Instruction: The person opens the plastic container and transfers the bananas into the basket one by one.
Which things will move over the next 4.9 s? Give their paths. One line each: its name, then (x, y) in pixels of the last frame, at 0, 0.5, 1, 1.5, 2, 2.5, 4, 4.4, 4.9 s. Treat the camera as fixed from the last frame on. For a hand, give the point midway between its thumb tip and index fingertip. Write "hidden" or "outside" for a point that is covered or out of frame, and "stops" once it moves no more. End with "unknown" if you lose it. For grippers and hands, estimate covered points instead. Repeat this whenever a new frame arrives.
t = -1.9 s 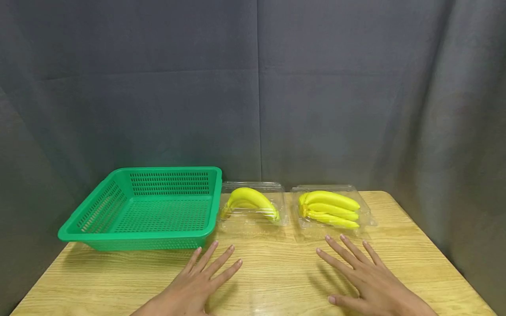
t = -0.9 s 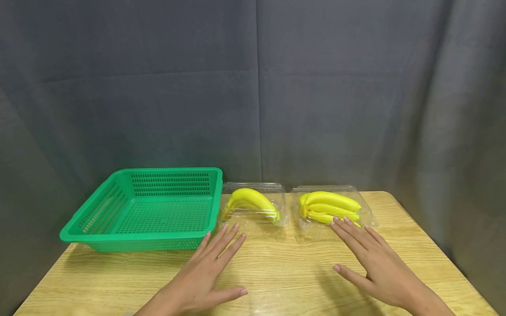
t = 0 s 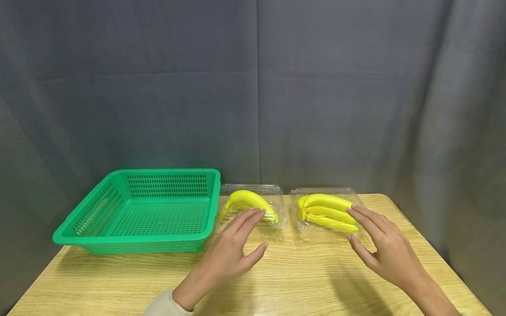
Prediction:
left hand: (267, 224) (272, 219) (278, 216) (284, 217) (286, 214) (289, 211) (297, 223) stops
right hand: (344, 219) (352, 213) (358, 213) (363, 213) (364, 215) (365, 214) (365, 218) (364, 222) (363, 224)

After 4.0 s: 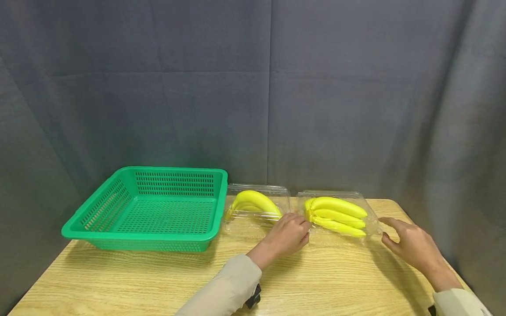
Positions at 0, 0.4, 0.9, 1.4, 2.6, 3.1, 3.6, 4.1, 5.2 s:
right hand: (375, 224) (374, 229) (373, 231) (373, 231) (374, 231) (372, 232) stops

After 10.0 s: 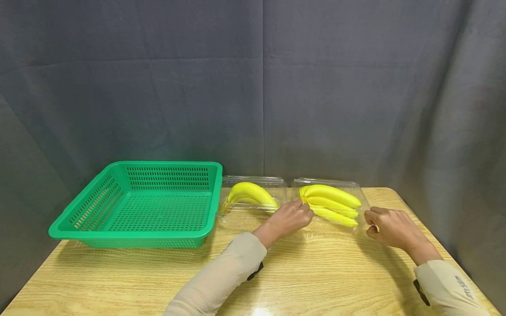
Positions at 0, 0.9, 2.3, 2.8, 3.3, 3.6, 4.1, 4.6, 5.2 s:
clear plastic clamshell container: (331, 205) (331, 204) (334, 203) (335, 202) (335, 201) (336, 201) (336, 199) (335, 196) (336, 194)
left hand: (302, 209) (301, 208) (305, 202) (305, 195) (305, 189) (305, 185) (305, 176) (303, 167) (303, 158)
right hand: (368, 223) (370, 221) (374, 210) (373, 203) (375, 197) (376, 190) (378, 182) (375, 176) (375, 168)

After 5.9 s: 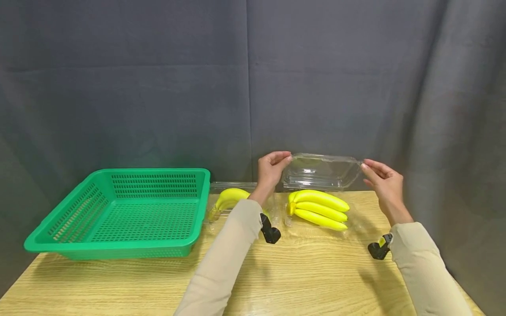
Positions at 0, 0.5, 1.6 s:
right hand: (356, 163) (357, 158) (351, 151)

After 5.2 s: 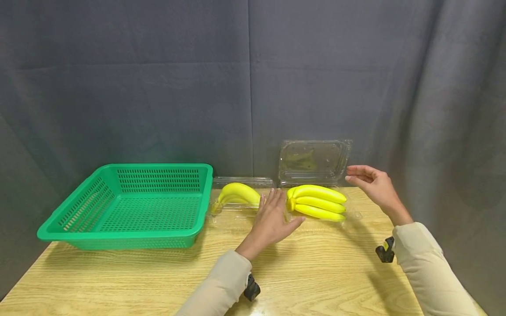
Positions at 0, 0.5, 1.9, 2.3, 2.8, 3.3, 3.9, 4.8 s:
left hand: (293, 201) (292, 204) (291, 213) (292, 209) (290, 213) stops
right hand: (342, 173) (336, 179) (326, 187) (325, 190) stops

